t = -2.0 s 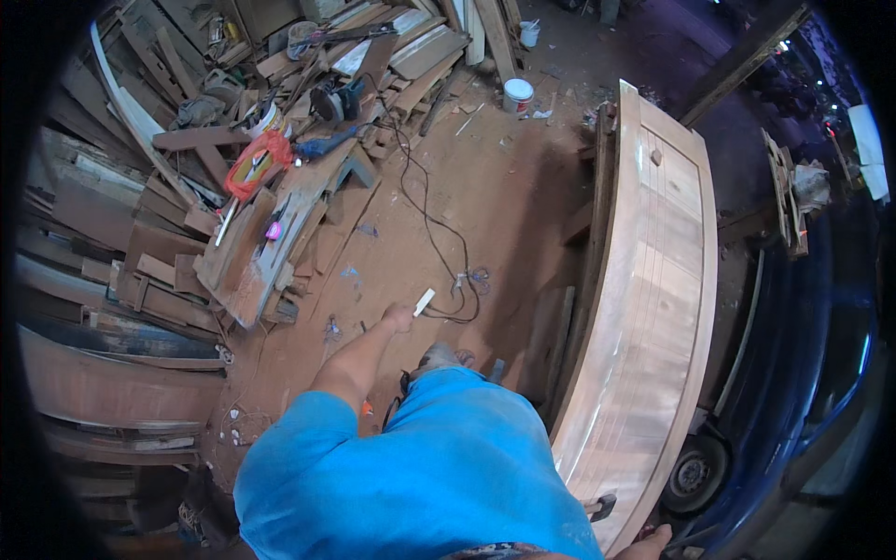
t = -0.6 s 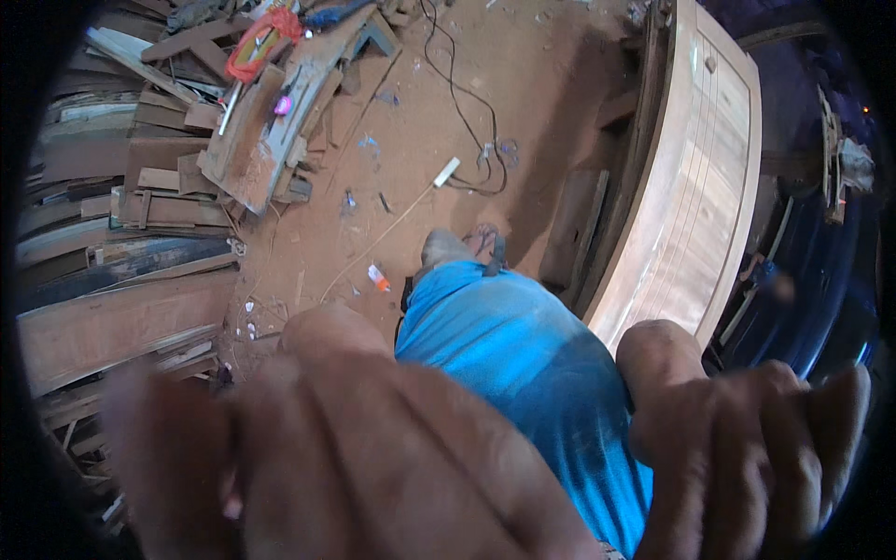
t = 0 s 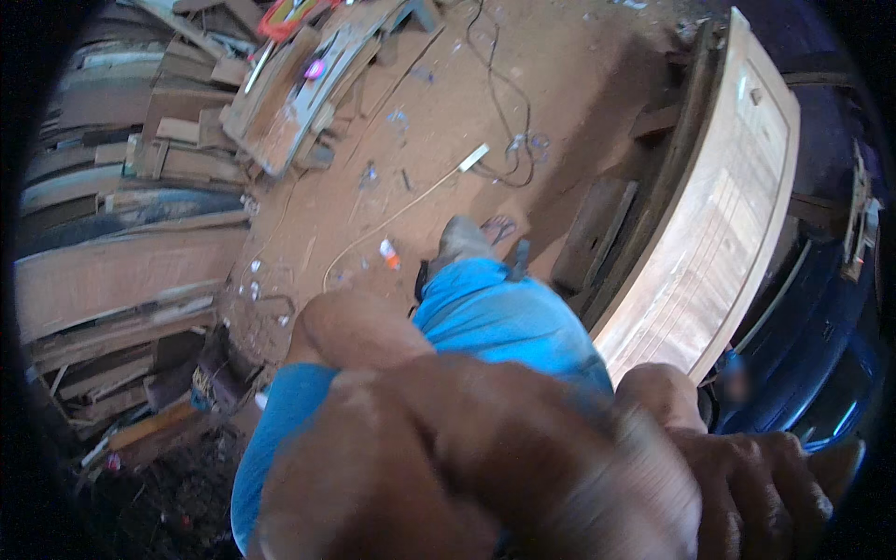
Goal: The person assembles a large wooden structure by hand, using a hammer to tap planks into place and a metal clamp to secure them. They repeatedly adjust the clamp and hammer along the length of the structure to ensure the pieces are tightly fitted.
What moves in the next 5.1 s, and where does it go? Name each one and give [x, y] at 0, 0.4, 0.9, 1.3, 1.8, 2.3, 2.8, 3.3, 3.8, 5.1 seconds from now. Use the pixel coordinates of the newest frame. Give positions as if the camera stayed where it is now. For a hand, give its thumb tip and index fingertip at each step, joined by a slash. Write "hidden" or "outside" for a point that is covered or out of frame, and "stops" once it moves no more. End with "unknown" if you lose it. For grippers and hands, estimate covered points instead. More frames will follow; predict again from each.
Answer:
axe-like hammer with wooden handle: [607, 425] [607, 425] [607, 425] [607, 425] [607, 425] [607, 425] [590, 431] [565, 420] stops
long metal bar clamp: hidden hidden hidden hidden [646, 481] [646, 481] [646, 481] [646, 481] [523, 515] [480, 481]
left hand: outside [484, 548]/[578, 543] outside [523, 488]/[549, 488] [436, 202]/[426, 207] [478, 158]/[466, 166] [509, 185]/[499, 183] [524, 229]/[511, 225] [453, 379]/[453, 362] [404, 462]/[405, 452]

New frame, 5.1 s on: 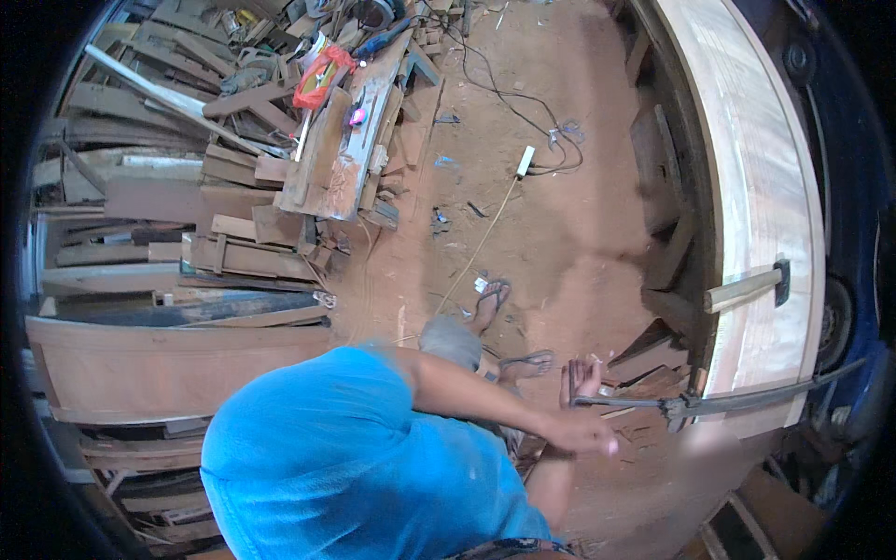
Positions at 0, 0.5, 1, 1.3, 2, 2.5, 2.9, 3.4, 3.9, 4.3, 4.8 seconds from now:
long metal bar clamp: [721, 403] [707, 404] [689, 398] [680, 399] [725, 397] [744, 403] [749, 401] [743, 399] [749, 388] [746, 396] [721, 392]
left hand: [610, 446]/[602, 441] [435, 273]/[440, 278] [464, 299]/[469, 307] [590, 334]/[597, 343] [622, 365]/[620, 381] [595, 338]/[606, 357] [588, 403]/[577, 404] [578, 387]/[575, 374] [570, 392]/[561, 383] [564, 397]/[557, 383] [559, 392]/[542, 363]
right hand: [603, 365]/[589, 363] [602, 397]/[597, 410] [611, 410]/[623, 424] [595, 403]/[604, 417] [565, 371]/[572, 359] [565, 399]/[583, 389] [597, 372]/[577, 388] [584, 405]/[571, 403] [584, 389]/[578, 397] [566, 401]/[564, 409] [543, 394]/[546, 398]

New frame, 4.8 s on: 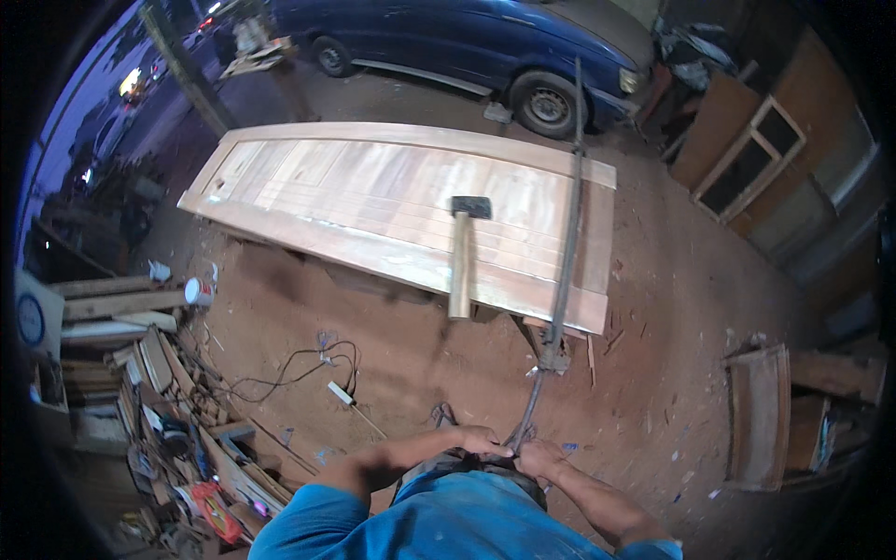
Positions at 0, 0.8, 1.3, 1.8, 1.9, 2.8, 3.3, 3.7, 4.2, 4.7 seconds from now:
axe-like hammer with wooden handle: [463, 252] [463, 252] [463, 252] [445, 250] [440, 245] [519, 269] [595, 260] [665, 275] [662, 264] [649, 265]
long metal bar clamp: [564, 280] [533, 277] [542, 284] [566, 279] [565, 266] [565, 232] stops
left hand: [512, 455]/[489, 458] [501, 454]/[470, 453] [466, 325]/[437, 312] [438, 281]/[435, 286] [430, 286]/[425, 289] [447, 245]/[442, 236] [473, 202]/[470, 192] [505, 178]/[499, 163] stops
right hand: [517, 461]/[525, 456] [490, 458]/[489, 448] [519, 458]/[528, 446] [533, 401]/[538, 403] [511, 392]/[516, 395] [511, 247]/[509, 258] [580, 251]/[580, 258] [657, 254]/[655, 265] [655, 245]/[654, 253] [644, 242]/[641, 249]

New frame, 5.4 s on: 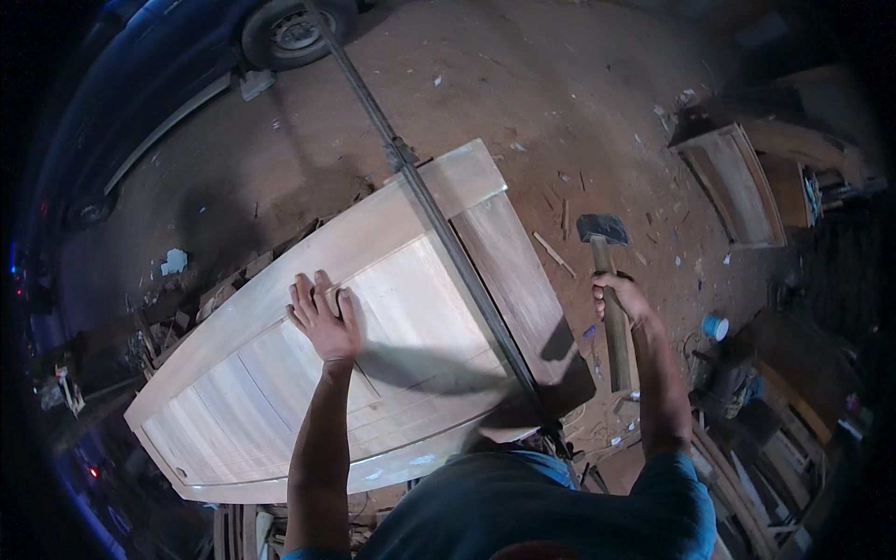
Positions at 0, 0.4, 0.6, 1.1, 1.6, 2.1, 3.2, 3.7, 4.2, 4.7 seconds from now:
axe-like hammer with wooden handle: [612, 297] [636, 358] [636, 381] [614, 391] [623, 403] [598, 420] [471, 449] stops
long metal bar clamp: [462, 259] [462, 259] [462, 259] [462, 259] [462, 259] [462, 259] [500, 318] [484, 328] [496, 341] [494, 333]
left hand: [343, 293]/[317, 273] [334, 286]/[308, 266] [400, 310]/[379, 284] [457, 339]/[437, 309] [448, 342]/[430, 311] [440, 343]/[425, 313] [596, 458]/[585, 447] [601, 457]/[591, 445] [546, 488]/[552, 476] [545, 453]/[547, 439]
right hand: [596, 275]/[596, 281] [629, 341]/[625, 345] [629, 359]/[627, 361] [605, 374]/[606, 373] [620, 384]/[617, 383] [581, 450]/[580, 434] [561, 467]/[556, 466] [545, 462]/[546, 455] [589, 455]/[591, 450] [537, 499]/[537, 491]

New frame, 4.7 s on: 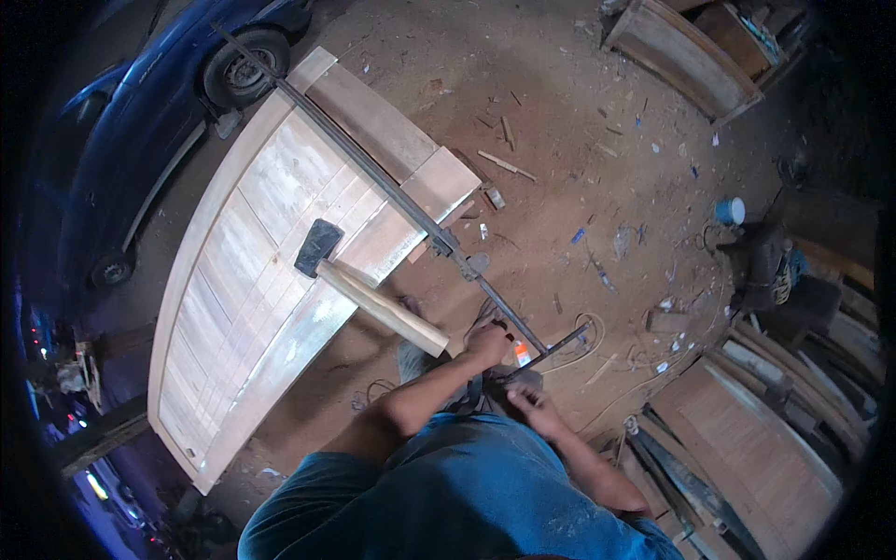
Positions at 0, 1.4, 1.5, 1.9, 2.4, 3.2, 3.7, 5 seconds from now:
long metal bar clamp: [399, 196] [386, 165] [376, 159] [381, 178] [393, 210] [415, 221] [418, 229] [416, 229]
short wooden stick: [434, 235] hidden hidden hidden hidden [498, 231] [505, 235] hidden
left hand: [513, 339]/[514, 323] [291, 100]/[289, 108] [288, 100]/[290, 105] [292, 107]/[288, 118] [281, 114]/[277, 102] [421, 251]/[451, 213] [416, 255]/[442, 230] [413, 251]/[436, 226]
right hand: [506, 396]/[509, 389] [464, 283]/[481, 250] [466, 277]/[477, 250] [463, 288]/[466, 268] [453, 267]/[455, 254] [447, 248]/[453, 234] [453, 260]/[474, 231] [522, 329]/[523, 328]

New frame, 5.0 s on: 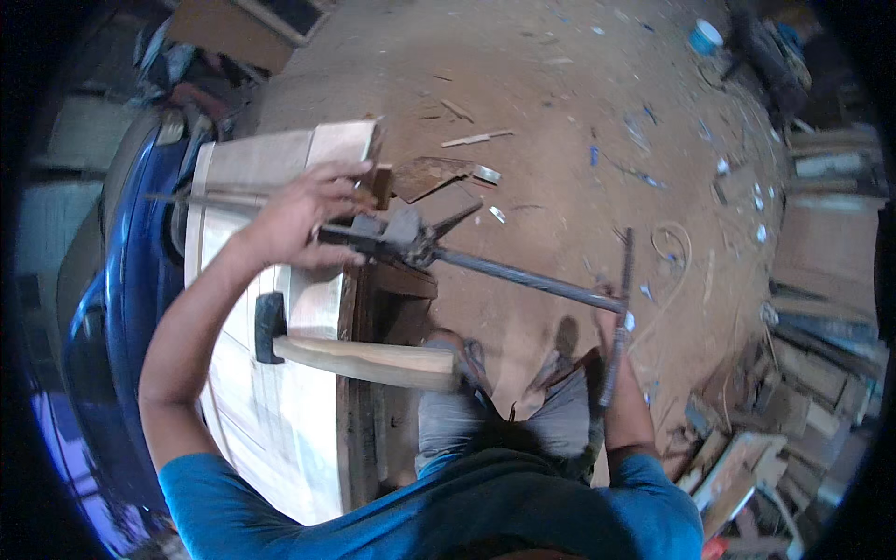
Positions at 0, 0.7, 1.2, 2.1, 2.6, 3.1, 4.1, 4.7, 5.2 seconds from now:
axe-like hammer with wooden handle: [353, 360] [353, 360] [353, 360] [353, 360] [353, 360] [310, 360] [292, 408] stops
long metal bar clamp: [357, 235] [343, 204] [343, 208] [339, 224] [313, 212] [319, 216] [324, 216] [307, 208] [308, 205]
short wooden stick: hidden [493, 301] [495, 322] [380, 280] [486, 350] [349, 385] [330, 344] stops
left hand: [357, 261]/[369, 212] [357, 247]/[367, 176] [361, 249]/[373, 189] [367, 261]/[383, 204] [373, 258]/[389, 207] [378, 255]/[396, 207] [377, 254]/[395, 206] [392, 252]/[408, 202] [209, 196]/[208, 201]
right hand: [599, 284]/[600, 282] [471, 268]/[471, 259] [465, 255]/[465, 245] [367, 298]/[371, 271] [470, 420]/[496, 385] [357, 403]/[362, 374] [546, 273]/[549, 265] [539, 274]/[537, 242] [535, 277]/[536, 263]

